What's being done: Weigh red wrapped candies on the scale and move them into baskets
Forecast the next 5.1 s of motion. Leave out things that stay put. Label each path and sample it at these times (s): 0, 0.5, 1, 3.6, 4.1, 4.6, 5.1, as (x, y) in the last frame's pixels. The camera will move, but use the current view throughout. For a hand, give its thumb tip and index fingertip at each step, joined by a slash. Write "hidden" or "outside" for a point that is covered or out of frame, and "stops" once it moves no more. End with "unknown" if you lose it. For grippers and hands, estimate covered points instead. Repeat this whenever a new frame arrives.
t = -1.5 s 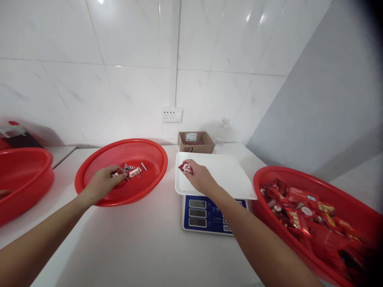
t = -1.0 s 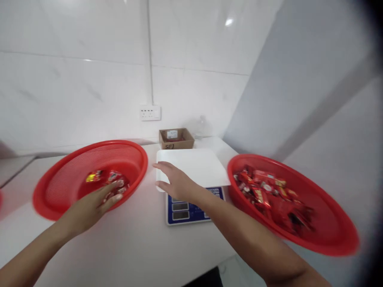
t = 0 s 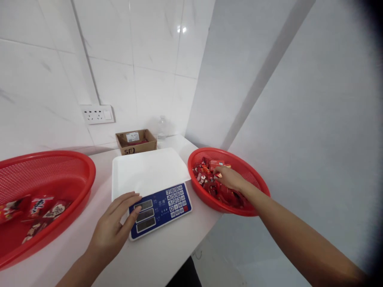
left hand: (138, 210)/(141, 198) (140, 198)/(142, 189) (136, 188)/(138, 180) (119, 187)/(119, 179) (121, 187)/(121, 180) (125, 189)/(125, 182) (125, 190)/(126, 182)
right hand: (219, 179)/(211, 174) (207, 182)/(199, 179) (188, 152)/(188, 151) (224, 175)/(224, 168) (219, 175)/(226, 184) (216, 180)/(218, 178) (223, 165)/(229, 168)

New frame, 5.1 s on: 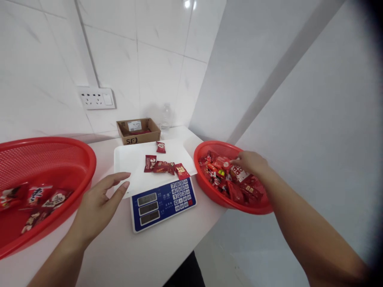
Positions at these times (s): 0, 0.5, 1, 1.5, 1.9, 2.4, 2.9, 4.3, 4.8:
bunch of red wrapped candies: (32, 199) (32, 199) (32, 199) (32, 199) (32, 199) (32, 199) (32, 199) (32, 199) outside
red plastic basket: (38, 191) (38, 191) (38, 191) (38, 191) (38, 191) (38, 191) (38, 191) (38, 191) outside
cluster of dark red candies: (160, 166) (160, 166) (152, 165) (156, 168) stops
white and red snack packet: (239, 172) (181, 151) (160, 154) (161, 156) stops
left hand: (128, 184)/(129, 175) (127, 183)/(128, 176) (127, 183)/(129, 176) (130, 185)/(132, 177) (128, 183)/(129, 176) (124, 196)/(125, 188) (114, 231)/(111, 227) unknown
right hand: (231, 160)/(236, 163) (185, 145)/(182, 143) (156, 161)/(155, 155) (140, 157)/(143, 155) (167, 163)/(169, 165) (174, 217)/(171, 217) (162, 246)/(162, 252) unknown

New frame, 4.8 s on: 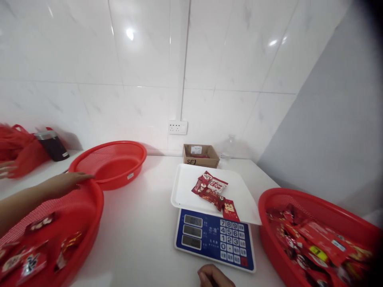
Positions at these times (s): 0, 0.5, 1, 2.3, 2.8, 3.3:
bunch of red wrapped candies: (100, 188) (28, 210) hidden hidden hidden hidden
red plastic basket: (112, 177) (81, 183) (81, 183) (81, 183) (81, 183) hidden
red plastic basket: hidden (122, 171) (135, 167) stops
cluster of dark red candies: (208, 194) (208, 194) (208, 194) (177, 158) (164, 168) (146, 182)
small red and gold candy packet: (230, 210) (230, 210) (230, 210) (230, 210) (230, 210) (241, 209)
white and red snack packet: (217, 186) (217, 186) (217, 186) (217, 186) (217, 186) (228, 188)

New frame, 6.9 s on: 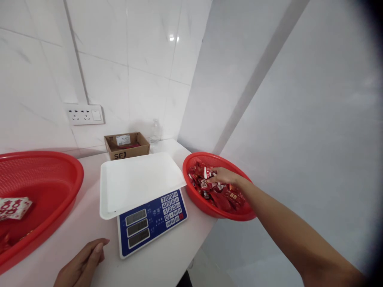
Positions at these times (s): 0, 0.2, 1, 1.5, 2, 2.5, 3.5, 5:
handful of red and white candies: (208, 174) (209, 169) (150, 176) (154, 175) (152, 176) (146, 181) stops
right hand: (208, 181)/(208, 177) (207, 176)/(209, 174) (147, 173)/(151, 161) (156, 156)/(162, 165) (155, 169)/(155, 168) (146, 172)/(144, 172) (155, 185)/(150, 180) (205, 199)/(198, 192)

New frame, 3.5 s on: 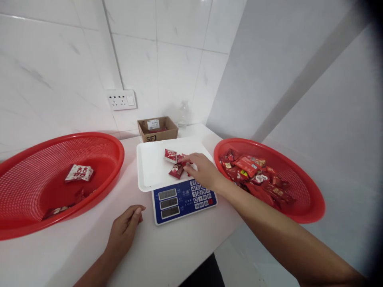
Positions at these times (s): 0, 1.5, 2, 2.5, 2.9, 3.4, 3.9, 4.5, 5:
right hand: (185, 168)/(179, 162) (242, 188)/(232, 180) (225, 169)/(224, 157) (224, 168)/(223, 168) (232, 179)/(222, 167) (227, 174)/(228, 171) (227, 173)/(228, 170) (234, 155)/(235, 156) (249, 151)/(243, 149)

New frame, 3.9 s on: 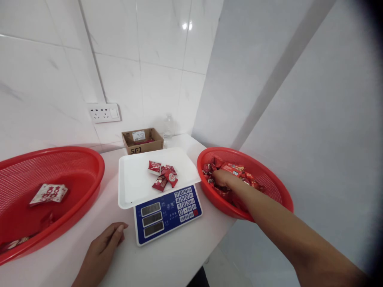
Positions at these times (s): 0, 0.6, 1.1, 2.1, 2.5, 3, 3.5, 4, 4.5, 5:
small orange-red candy: hidden hidden hidden (217, 162) (192, 161) (184, 172) stops
left hand: (124, 227)/(126, 227) (124, 227)/(125, 227) (124, 227)/(125, 227) (125, 228)/(126, 228) (125, 227)/(127, 229) (124, 226)/(127, 230) (125, 224)/(127, 228) (127, 224)/(128, 227) (125, 225)/(128, 229) (92, 222)/(97, 213)
right hand: (212, 182)/(212, 179) (216, 164)/(217, 165) (228, 160)/(224, 158) (219, 166)/(220, 159) (194, 164)/(189, 156) (205, 185)/(203, 173) (215, 197)/(215, 188) stops

